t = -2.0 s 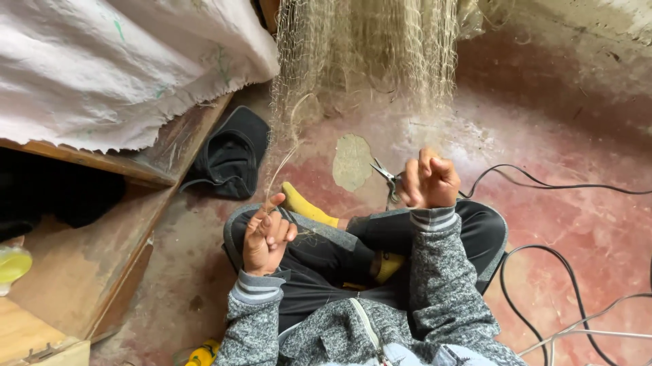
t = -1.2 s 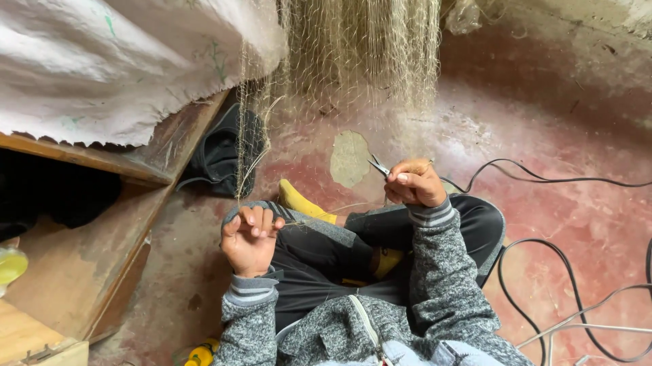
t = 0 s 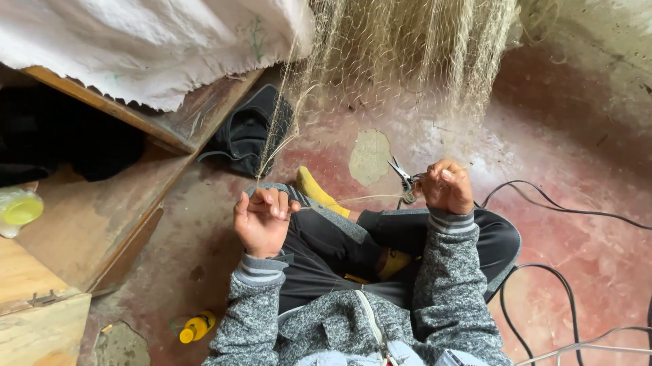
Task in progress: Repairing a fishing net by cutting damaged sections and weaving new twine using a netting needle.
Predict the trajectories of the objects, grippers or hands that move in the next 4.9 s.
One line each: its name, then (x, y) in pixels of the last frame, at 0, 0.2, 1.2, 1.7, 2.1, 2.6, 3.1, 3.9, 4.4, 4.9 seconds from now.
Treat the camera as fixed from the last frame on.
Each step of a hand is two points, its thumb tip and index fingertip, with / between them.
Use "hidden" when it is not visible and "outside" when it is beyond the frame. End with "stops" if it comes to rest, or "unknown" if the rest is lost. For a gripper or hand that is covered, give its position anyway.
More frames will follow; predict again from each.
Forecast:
pale mesh fishing net: (392, 61) (397, 60) (386, 89) (380, 70) (388, 61) (389, 70) (396, 64) (417, 53) (408, 43) (432, 34)
left hand: (243, 193)/(269, 203) (242, 193)/(272, 197) (314, 207)/(326, 207) (254, 189)/(268, 189) (234, 185)/(247, 184) (295, 193)/(304, 192) (273, 166)/(279, 179) (302, 117)/(306, 127) (310, 132)/(316, 130) (352, 130)/(398, 121)
right hand: (442, 173)/(430, 174) (452, 169)/(438, 170) (464, 148)/(428, 107) (472, 153)/(457, 155) (484, 153)/(467, 153) (375, 164)/(349, 141) (454, 134)/(445, 124) (468, 128)/(462, 118) (449, 130)/(445, 129) (440, 139)/(435, 137)

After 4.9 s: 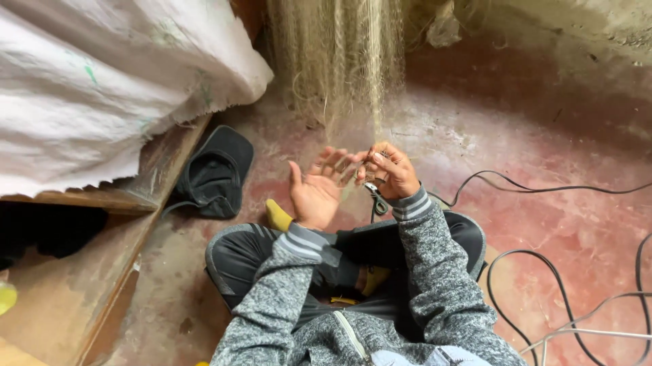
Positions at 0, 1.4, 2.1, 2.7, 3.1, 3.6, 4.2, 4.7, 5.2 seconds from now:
pale mesh fishing net: (341, 61) (319, 74) (312, 72) (310, 76) (318, 75) (312, 79) (297, 88) (281, 90) (293, 84)
scissors with black and green handles: (376, 198) (376, 198) (376, 198) (376, 198) (376, 198) (376, 198) (376, 198) (363, 179) (346, 157)
left hand: (289, 163)/(330, 146) (299, 175)/(304, 160) (261, 166)/(269, 168) (267, 170)/(273, 171) (279, 174)/(285, 168) (255, 167)/(262, 170) (256, 173)/(258, 175) (256, 176)/(255, 175) (267, 162)/(268, 162)
right hand: (375, 155)/(371, 154) (378, 151)/(375, 149) (370, 153)/(367, 151) (369, 154)/(366, 152) (368, 155)/(365, 153) (368, 157)/(366, 155) (366, 183)/(373, 171) (373, 189)/(376, 182) (335, 168)/(332, 156)

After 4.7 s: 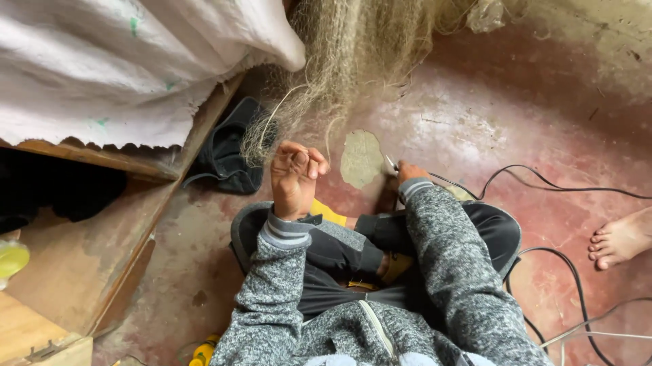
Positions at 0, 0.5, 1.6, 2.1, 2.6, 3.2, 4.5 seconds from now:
pale mesh fishing net: (341, 61) (352, 56) (367, 61) (376, 57) (372, 60) (370, 61) (375, 66)
scissors with black and green handles: (392, 167) (409, 137) (425, 168) (426, 168) (441, 183) (414, 229) (426, 226)
left hand: (304, 154)/(302, 153) (315, 140)/(315, 140) (349, 165)/(357, 159) (336, 158)/(340, 159) (343, 164)/(347, 151) (349, 163)/(361, 149) (335, 183)/(347, 186)
right hand: (399, 177)/(402, 171) (383, 152)/(379, 139) (395, 175)/(394, 177) (391, 176)/(390, 179) (425, 194)/(407, 176) (406, 262)/(393, 207) (418, 267)/(403, 227)

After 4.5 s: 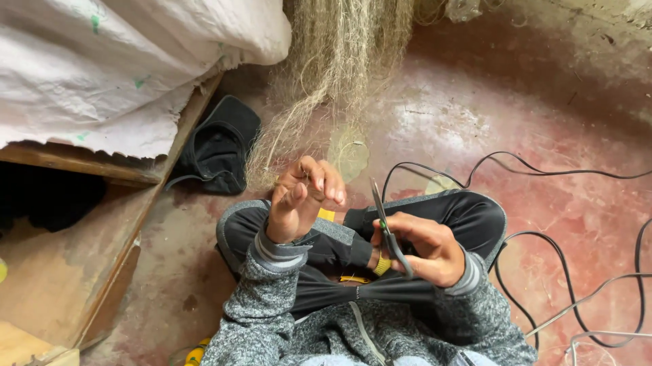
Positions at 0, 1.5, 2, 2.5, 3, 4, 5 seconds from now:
pale mesh fishing net: (336, 66) (328, 77) (321, 87) (311, 93) (312, 91) (307, 90) (306, 83)
scissors with black and green handles: (385, 228) (373, 221) (360, 201) (362, 206) (362, 210) (369, 206) (370, 206)
left hand: (303, 186)/(318, 188) (269, 210)/(306, 203) (258, 220)/(290, 207) (266, 240)/(298, 219) (269, 242)/(301, 220) (280, 253)/(306, 221) (283, 252)/(309, 225)
right hand: (392, 265)/(376, 226) (370, 242)/(371, 208) (391, 214)/(370, 194) (397, 218)/(370, 200) (397, 219)/(371, 203) (408, 213)/(378, 199) (405, 211)/(380, 196)

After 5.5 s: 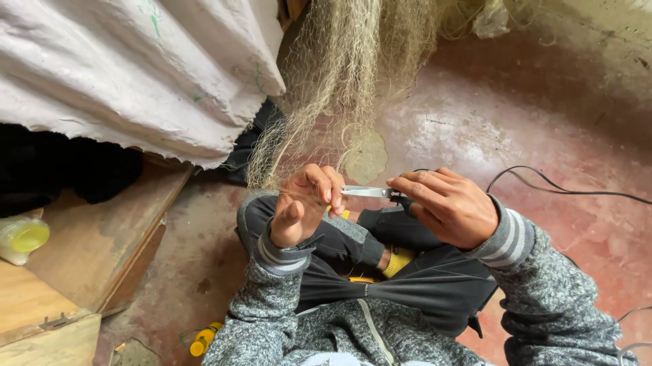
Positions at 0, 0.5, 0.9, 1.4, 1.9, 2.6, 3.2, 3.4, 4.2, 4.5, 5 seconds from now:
pale mesh fishing net: (344, 71) (348, 73) (341, 78) (338, 84) (348, 89) (361, 86) (362, 84) (365, 82) (349, 77) stops
scissors with black and green handles: (385, 193) (398, 198) (394, 197) (389, 217) (395, 237) (387, 264) (408, 270) (448, 311) (397, 272) (365, 257) (348, 258)
left hand: (296, 210)/(326, 202) (300, 212)/(327, 202) (320, 225)/(337, 204) (317, 232)/(335, 212) (316, 238)/(333, 219) (285, 217)/(319, 210) (275, 209)/(314, 205) (277, 198)/(313, 189) (312, 172)/(329, 153) (321, 176)/(336, 158) (320, 182)/(335, 163)
right hand: (412, 201)/(390, 184) (420, 198)/(398, 183) (431, 185)/(406, 170) (430, 196)/(403, 175) (430, 199)/(403, 178) (407, 197)/(387, 185) (417, 209)/(397, 188) (423, 256)/(408, 216) (402, 283)/(386, 223) (370, 276)/(353, 235) (352, 269)/(343, 229)

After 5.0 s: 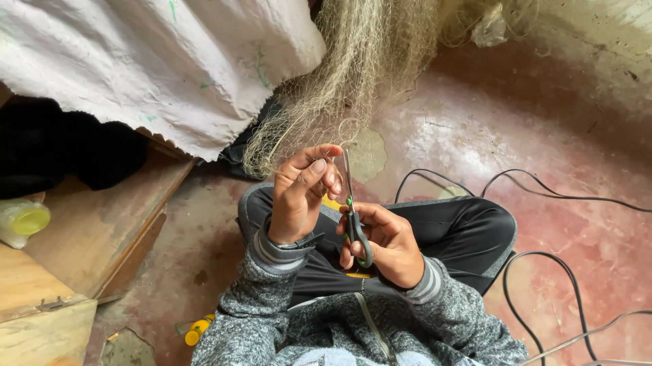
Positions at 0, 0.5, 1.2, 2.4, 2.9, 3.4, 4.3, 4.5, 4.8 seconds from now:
pale mesh fishing net: (354, 66) (351, 58) (351, 52) (336, 69) (333, 78) (332, 84) (321, 110) (323, 112) (285, 117)
scissors with black and green handles: (351, 207) (347, 207) (419, 161) (413, 172) (413, 172) (413, 172) (413, 172) (413, 172) hidden
left hand: (322, 164)/(337, 147) (321, 164)/(336, 149) (311, 157)/(322, 148) (296, 157)/(301, 155) (284, 162)/(290, 160) (278, 161)/(284, 160) (289, 171)/(295, 171) (289, 160)/(294, 159) (279, 142)/(280, 145)
right hand: (351, 248)/(343, 212) (350, 245)/(343, 211) (416, 178)/(422, 152) (340, 263)/(339, 263) (350, 262)/(349, 260) (429, 171)/(430, 161) (333, 263)/(333, 256) (344, 249)/(340, 226) (545, 188)/(533, 183)

